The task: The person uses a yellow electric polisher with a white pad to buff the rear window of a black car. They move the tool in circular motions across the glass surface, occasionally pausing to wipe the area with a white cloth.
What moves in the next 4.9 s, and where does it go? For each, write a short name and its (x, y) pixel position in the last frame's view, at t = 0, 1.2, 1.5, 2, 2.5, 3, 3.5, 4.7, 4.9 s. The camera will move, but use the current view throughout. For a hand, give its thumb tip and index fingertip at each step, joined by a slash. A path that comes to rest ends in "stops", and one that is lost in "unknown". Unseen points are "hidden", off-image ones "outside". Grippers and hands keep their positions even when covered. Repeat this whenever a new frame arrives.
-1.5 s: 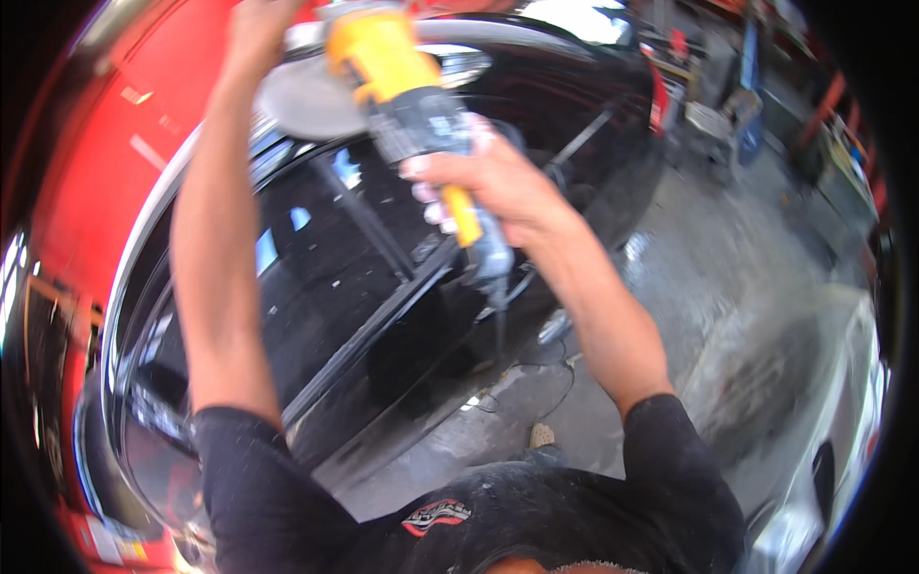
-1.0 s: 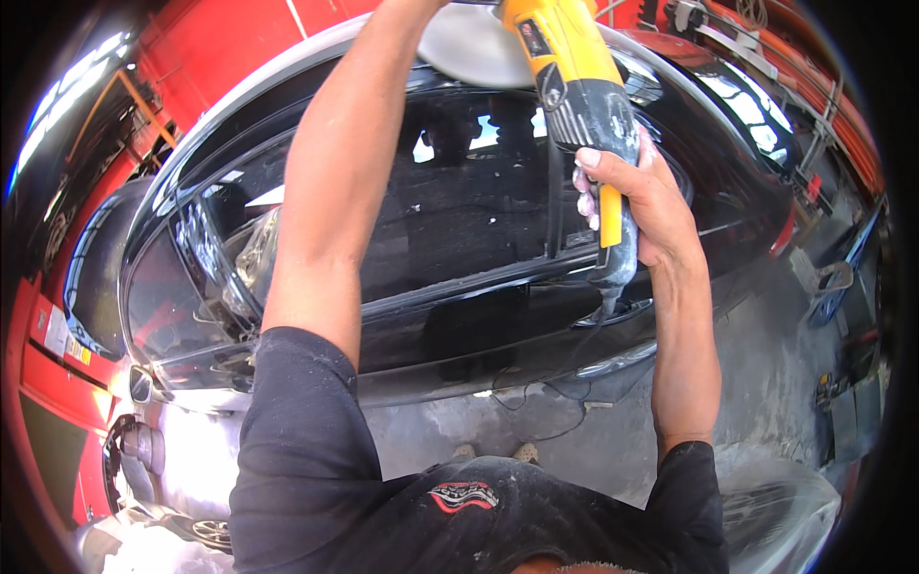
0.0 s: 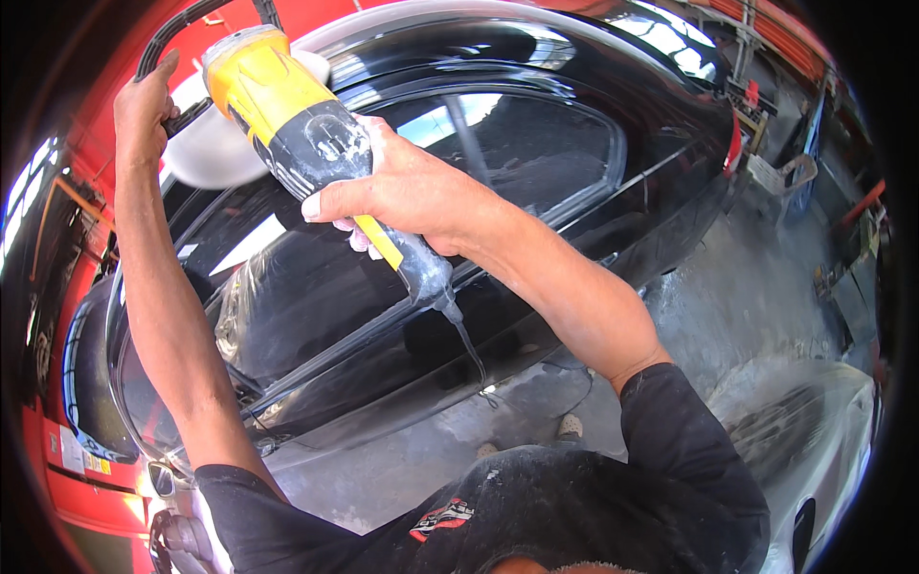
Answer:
yellow electric polisher with white pad: (279, 103) (531, 83) (335, 154) (289, 234) (468, 187) (589, 184) (653, 208) (490, 177) (538, 182)
left hand: (178, 49)/(165, 79) outside (204, 87)/(203, 104) (155, 179)/(154, 191) (346, 63)/(331, 84) (538, 53)/(511, 50) (631, 98)/(615, 92) (365, 59)/(349, 76) (438, 47)/(418, 52)
right hand: (311, 216)/(328, 157) (557, 218)/(565, 145) (419, 290)/(430, 183) (386, 358)/(390, 245) (517, 353)/(532, 252) (592, 332)/(605, 256) (636, 330)/(648, 286) (554, 341)/(552, 240) (569, 335)/(574, 246)

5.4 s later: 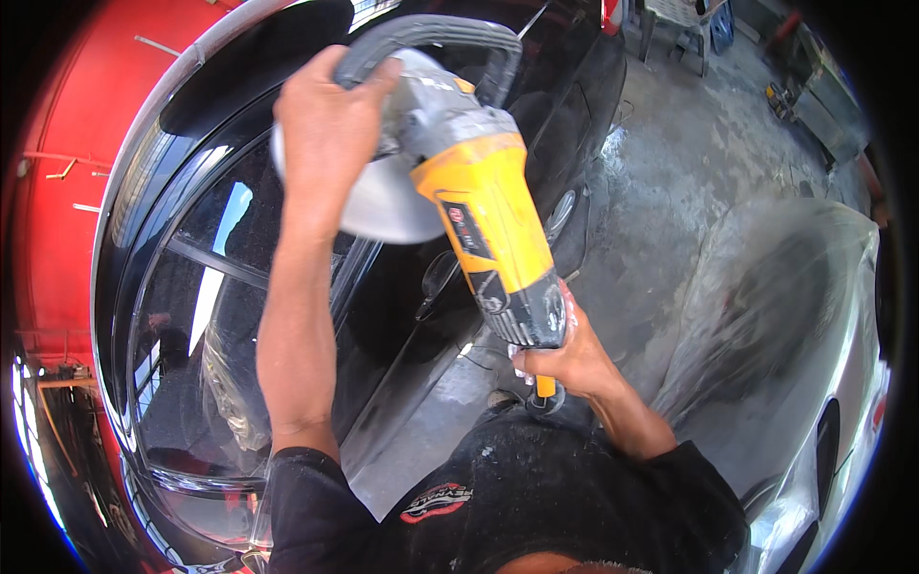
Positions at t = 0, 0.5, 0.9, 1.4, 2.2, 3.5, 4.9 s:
yellow electric polisher with white pad: (481, 208) (512, 210) (441, 204) (236, 293) (241, 342) (176, 512) (91, 262)
left hand: (393, 68)/(378, 67) (458, 93)/(442, 91) (320, 88)/(308, 84) (75, 292)/(73, 287) (91, 333)/(87, 325) (145, 531)/(149, 532) unknown
right hand: (514, 360)/(521, 284) (544, 351)/(550, 293) (524, 360)/(527, 281) (436, 407)/(387, 281) (425, 435)/(384, 313) (241, 529)/(195, 479) (186, 414)/(170, 300)

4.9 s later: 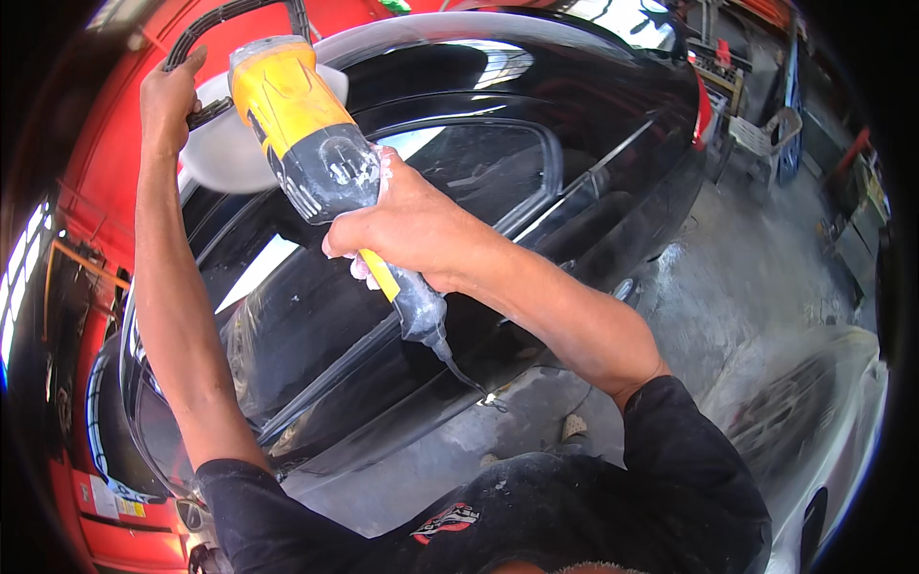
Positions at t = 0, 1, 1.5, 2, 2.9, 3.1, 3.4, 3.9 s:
yellow electric polisher with white pad: (294, 115) (499, 60) (276, 161) (473, 175) (250, 290) (216, 314) (262, 267) (527, 221)
left hand: (207, 43)/(199, 64) outside (165, 119)/(167, 129) (391, 40)/(376, 42) (138, 244)/(138, 247) (117, 284)/(117, 285) (152, 194)/(153, 205) (473, 84)/(461, 79)
right hand: (335, 247)/(353, 179) (525, 164)/(523, 120) (364, 280)/(369, 184) (480, 319)/(507, 244) (338, 392)/(338, 299) (306, 405)/(298, 314) (337, 397)/(352, 294) (517, 364)/(542, 304)

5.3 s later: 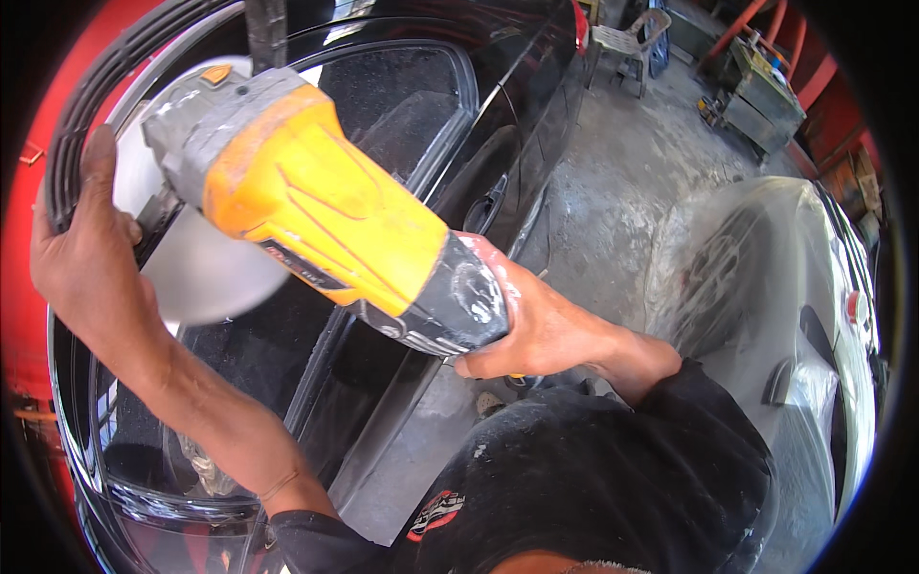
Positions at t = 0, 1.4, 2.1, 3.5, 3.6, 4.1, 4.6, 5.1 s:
yellow electric polisher with white pad: (309, 194) (588, 141) (602, 133) (594, 138) (595, 129) (584, 119) (526, 112) (568, 122)
left hand: (112, 130)/(105, 145) (545, 101)/(536, 100) (558, 108)/(548, 110) (548, 118)/(541, 127) (553, 106)/(545, 114) (553, 73)/(545, 71) (461, 61)/(461, 59) (535, 76)/(529, 67)
right hand: (460, 372)/(432, 237) (649, 224)/(624, 188) (674, 203)/(647, 167) (673, 206)/(642, 167) (672, 200)/(643, 162) (643, 207)/(618, 174) (605, 210)/(566, 157) (620, 225)/(595, 187)

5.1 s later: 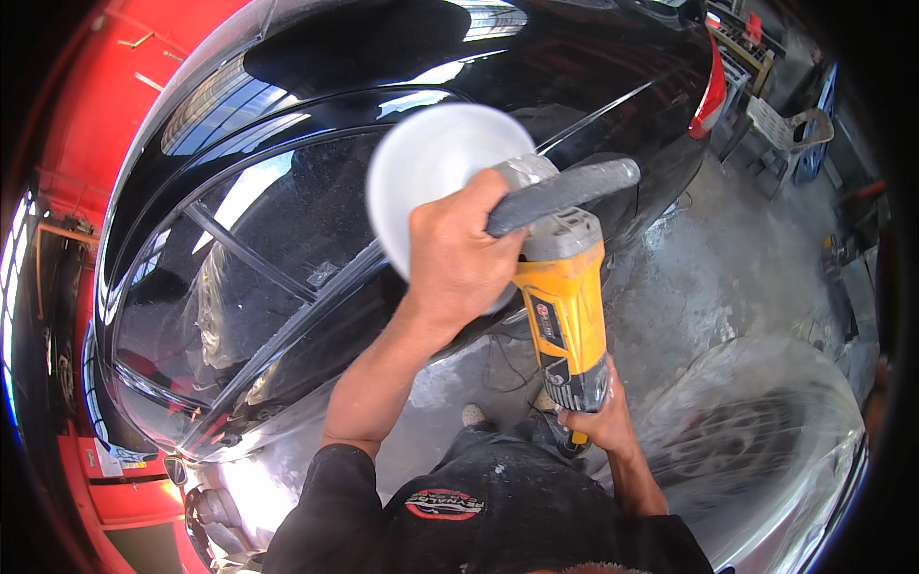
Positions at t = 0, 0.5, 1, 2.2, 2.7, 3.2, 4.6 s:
yellow electric polisher with white pad: (560, 281) (458, 252) (563, 271) (520, 301) (434, 286) (490, 300) (564, 265)
left hand: (513, 218)/(500, 207) (346, 146)/(327, 145) (536, 182)/(521, 176) (470, 244)/(459, 237) (353, 236)/(341, 230) (443, 253)/(428, 248) (540, 151)/(519, 138)
right hand: (560, 415)/(578, 349) (496, 414)/(522, 321) (549, 417)/(570, 357) (522, 425)/(542, 361) (459, 418)/(474, 343) (498, 421)/(518, 363) (550, 409)/(576, 357)

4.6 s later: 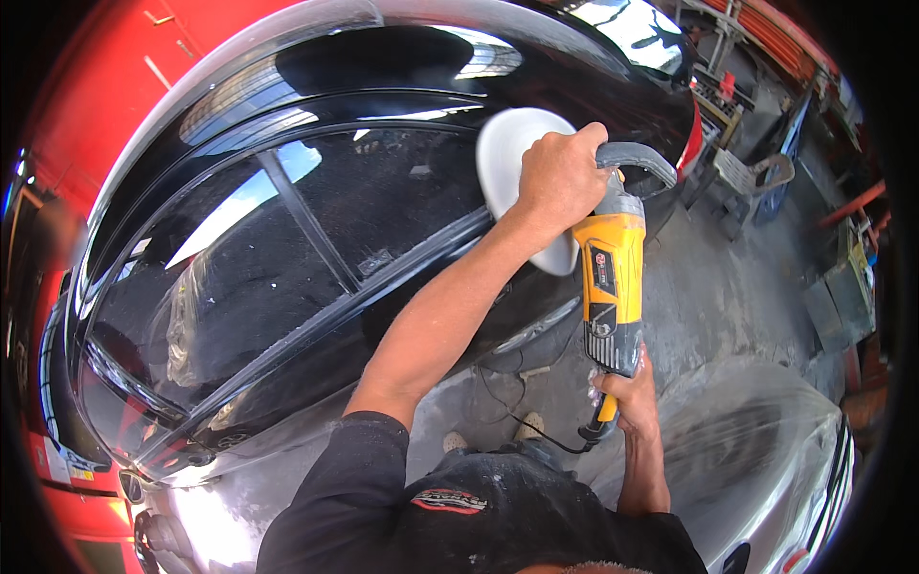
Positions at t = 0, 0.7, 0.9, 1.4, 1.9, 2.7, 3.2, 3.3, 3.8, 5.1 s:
yellow electric polisher with white pad: (610, 251) (188, 266) (152, 310) (265, 266) (555, 95) (84, 222) (58, 332) (61, 337) (94, 309) (63, 398)
left hand: (601, 167)/(589, 156) (69, 247)/(69, 243) (55, 306)/(59, 306) (133, 192)/(121, 194) outside (37, 220)/(44, 214) (34, 347)/(37, 349) (35, 355)/(40, 360) (40, 279)/(45, 279) (46, 400)/(48, 402)
right hand: (593, 381)/(608, 337) (312, 389)/(311, 266) (265, 404)/(253, 297) (362, 406)/(377, 305) (585, 247)/(600, 202) (122, 292)/(153, 176) (93, 389)/(81, 314) (101, 392)/(86, 314) (158, 411)/(158, 296) (91, 437)/(73, 390)

